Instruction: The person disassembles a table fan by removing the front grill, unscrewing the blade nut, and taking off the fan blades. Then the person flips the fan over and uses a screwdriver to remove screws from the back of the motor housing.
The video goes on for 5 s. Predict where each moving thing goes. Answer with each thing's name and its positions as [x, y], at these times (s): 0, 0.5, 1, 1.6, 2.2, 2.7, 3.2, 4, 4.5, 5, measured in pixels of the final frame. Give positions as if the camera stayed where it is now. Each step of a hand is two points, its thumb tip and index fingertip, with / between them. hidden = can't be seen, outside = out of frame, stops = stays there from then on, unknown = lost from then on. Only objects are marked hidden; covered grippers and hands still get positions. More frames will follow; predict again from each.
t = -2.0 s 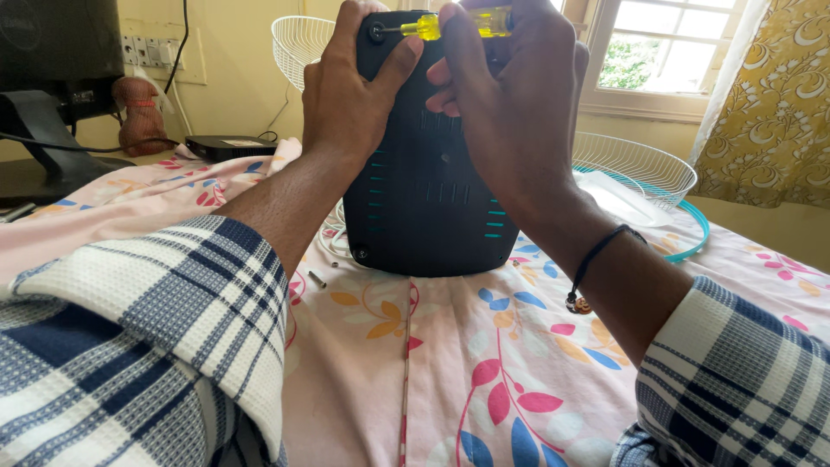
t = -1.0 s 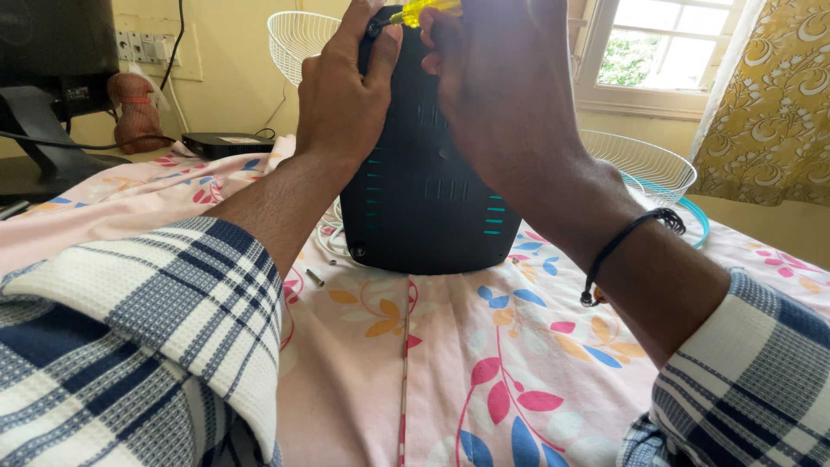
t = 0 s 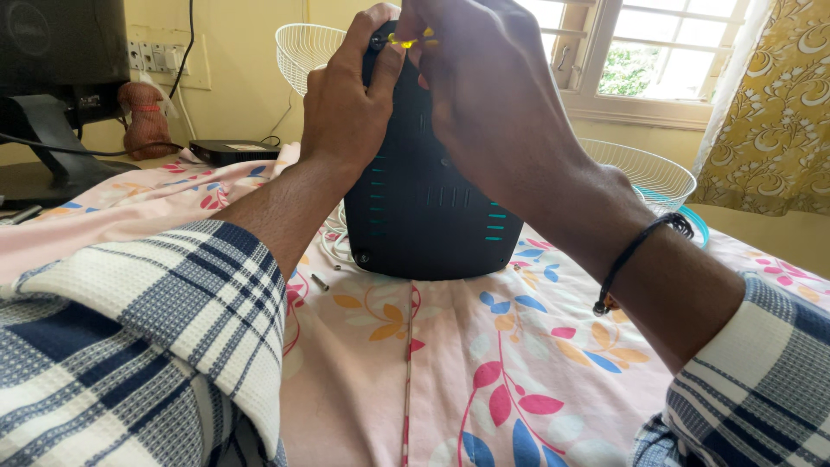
yellow screwdriver: [412, 42] [416, 34] [428, 41] [423, 48] [430, 49] [435, 48] [433, 49] [431, 48] [435, 56] [434, 68]
left hand: [398, 48]/[391, 17] [396, 49]/[386, 15] [393, 52]/[385, 9] [397, 48]/[385, 1] [395, 58]/outside [395, 52]/outside [392, 51]/[383, 1] [391, 48]/[381, 8] [390, 48]/[381, 9] [393, 47]/[379, 0]
right hand: [423, 43]/[411, 31] [418, 42]/[416, 17] [430, 42]/[423, 27] [424, 34]/[424, 18] [436, 48]/[450, 33] [441, 59]/[447, 46] [431, 42]/[436, 39] [424, 42]/[435, 34] [437, 64]/[437, 42] [433, 74]/[432, 52]

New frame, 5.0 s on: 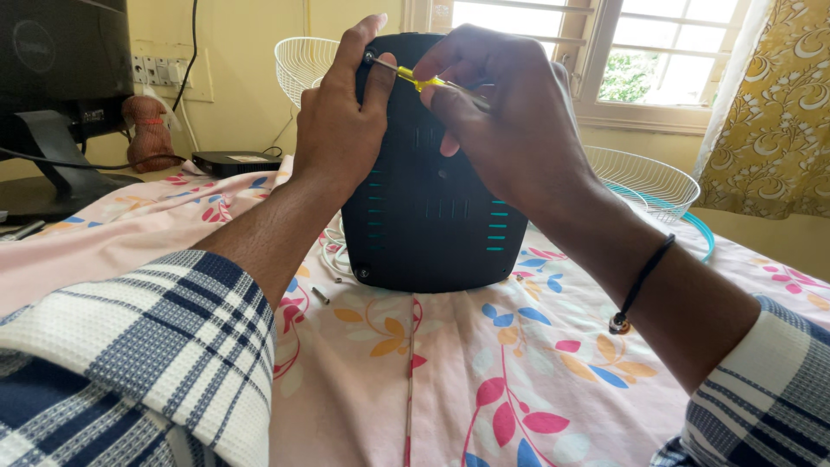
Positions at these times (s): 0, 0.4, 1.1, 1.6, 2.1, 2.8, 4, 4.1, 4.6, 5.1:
yellow screwdriver: [432, 86] [467, 77] [501, 78] [501, 54] [548, 52] [438, 56] [416, 57] [417, 55] [415, 59] [417, 70]
left hand: [391, 64]/[377, 18] [390, 59]/[367, 17] [400, 91]/[345, 1] [426, 72]/outside [414, 103]/[401, 39] [423, 104]/[402, 50] [416, 111]/[399, 45] [412, 108]/[396, 45] [414, 106]/[396, 48] [420, 104]/[397, 47]
right hand: [431, 92]/[430, 70] [473, 92]/[466, 75] [528, 64]/[514, 69] [533, 56]/[520, 56] [595, 16]/[561, 51] [448, 36]/[439, 56] [421, 63]/[401, 45] [408, 58]/[403, 51] [426, 62]/[412, 48] [413, 81]/[413, 57]

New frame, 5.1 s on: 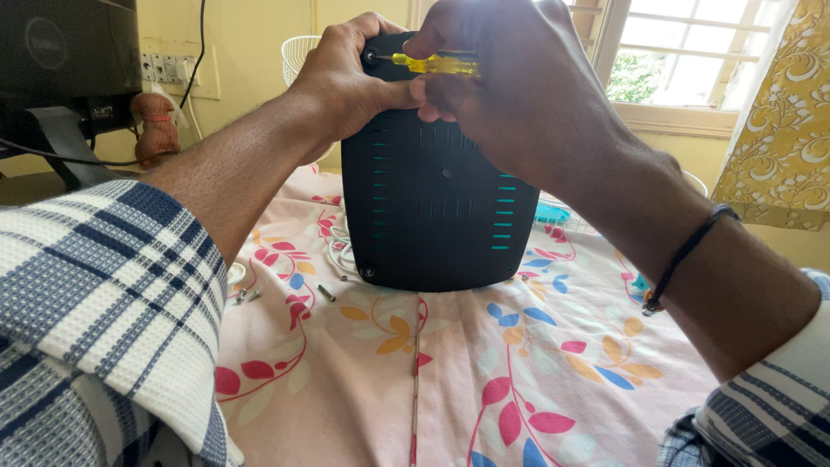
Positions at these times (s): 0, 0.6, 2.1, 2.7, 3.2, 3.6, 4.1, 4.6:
yellow screwdriver: [431, 64] [424, 60] [419, 72] [430, 82] [440, 90] [477, 57] [463, 57] [451, 64]
left hand: [432, 99]/[410, 43] [433, 100]/[392, 39] [430, 87]/[382, 44] [421, 95]/[382, 46] [422, 92]/[382, 41] [415, 84]/[395, 46] [407, 52]/[392, 50] [409, 54]/[406, 33]
right hand: [426, 74]/[426, 51] [427, 61]/[434, 53] [432, 79]/[451, 78] [423, 90]/[436, 69] [456, 119]/[441, 79] [509, 45]/[487, 65] [492, 45]/[477, 62] [475, 49]/[461, 62]

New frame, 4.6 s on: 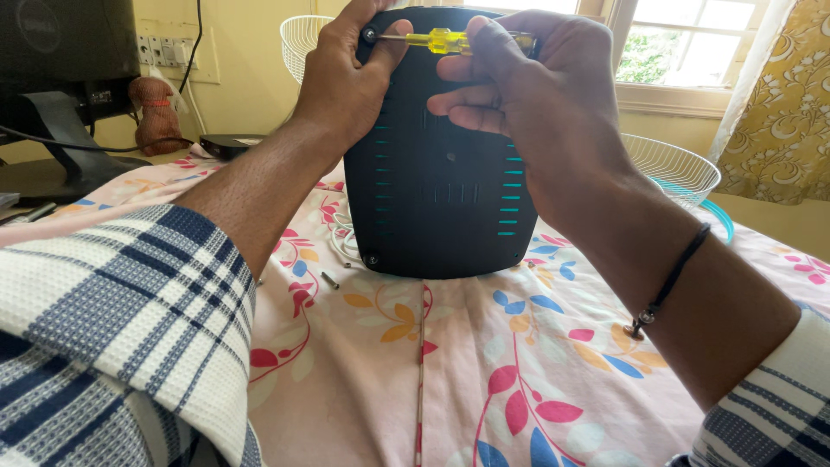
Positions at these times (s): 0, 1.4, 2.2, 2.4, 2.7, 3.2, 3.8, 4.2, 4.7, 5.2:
yellow screwdriver: [453, 42] [418, 36] [411, 39] [414, 37] [424, 44] [433, 39] [423, 50] [409, 55] [420, 38] [436, 66]
left hand: [408, 32]/[404, 10] [399, 40]/[391, 7] [403, 37]/outside [404, 35]/outside [398, 41]/[396, 1] [395, 48]/[391, 4] [396, 54]/[391, 3] [394, 51]/outside [403, 47]/outside [382, 51]/outside
right hand: [479, 24]/[463, 40] [420, 26]/[441, 19] [416, 27]/[432, 7] [427, 38]/[427, 30] [421, 48]/[415, 32] [374, 20]/[378, 43] [381, 50]/[385, 36] [384, 59]/[413, 25] [368, 43]/[379, 34] [368, 24]/[376, 25]

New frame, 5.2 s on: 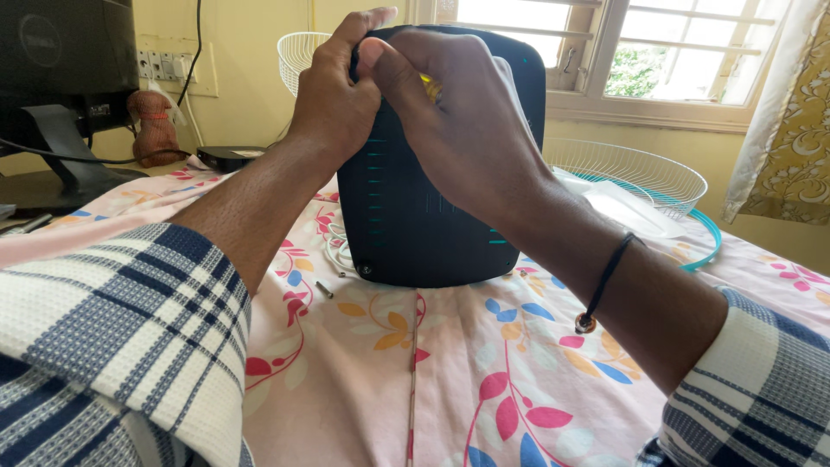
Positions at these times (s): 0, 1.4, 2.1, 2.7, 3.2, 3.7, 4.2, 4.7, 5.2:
yellow screwdriver: [427, 86] [419, 74] [417, 72] [396, 91] [403, 104] [509, 75] [512, 130] [504, 182] [551, 264]
small black rubber foot: [361, 54] [361, 54] [361, 54] [361, 54] [361, 54] [352, 50] [331, 50] [302, 126] hidden
left hand: [377, 68]/[390, 7] [398, 68]/[381, 8] [387, 66]/[377, 6] [374, 91]/outside [404, 73]/outside [390, 43]/outside [359, 41]/[317, 5] [320, 106]/[309, 117] [307, 176]/[328, 234]
right hand: [362, 48]/[369, 48] [367, 64]/[375, 60] [396, 70]/[392, 54] [388, 108]/[373, 69] [390, 129]/[362, 125] [482, 81]/[484, 62] [500, 137]/[499, 130] [515, 195]/[508, 193] [538, 256]/[555, 262]

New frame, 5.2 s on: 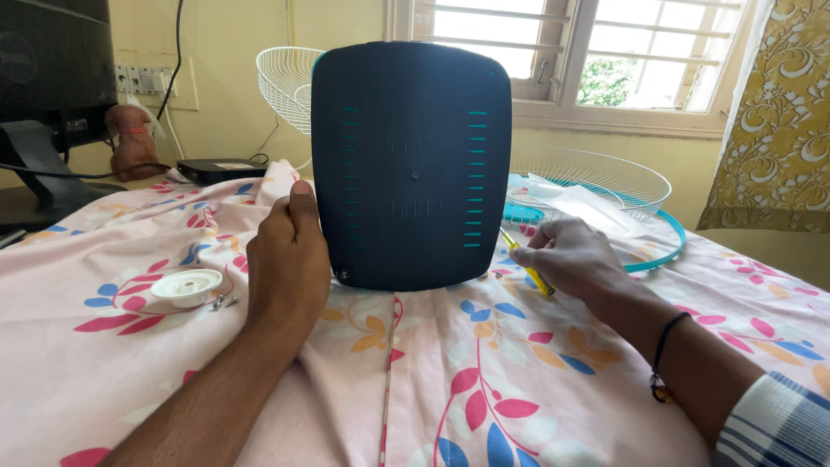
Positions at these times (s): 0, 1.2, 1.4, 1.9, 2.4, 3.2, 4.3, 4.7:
small black rubber foot: hidden [296, 227] [300, 224] [353, 170] [347, 196] hidden hidden [303, 219]
left hand: [299, 186]/[319, 238] [299, 215]/[320, 230] [296, 207]/[329, 236] [313, 191]/[319, 194] [332, 194]/[336, 203] [280, 234]/[274, 236] [331, 239]/[329, 205] [302, 232]/[298, 221]
right hand: [513, 254]/[530, 259] [306, 229]/[303, 226] [310, 227]/[306, 229] [355, 177]/[354, 174] [352, 199]/[347, 191] [346, 210]/[345, 208] [340, 210]/[346, 224] [329, 225]/[328, 248]

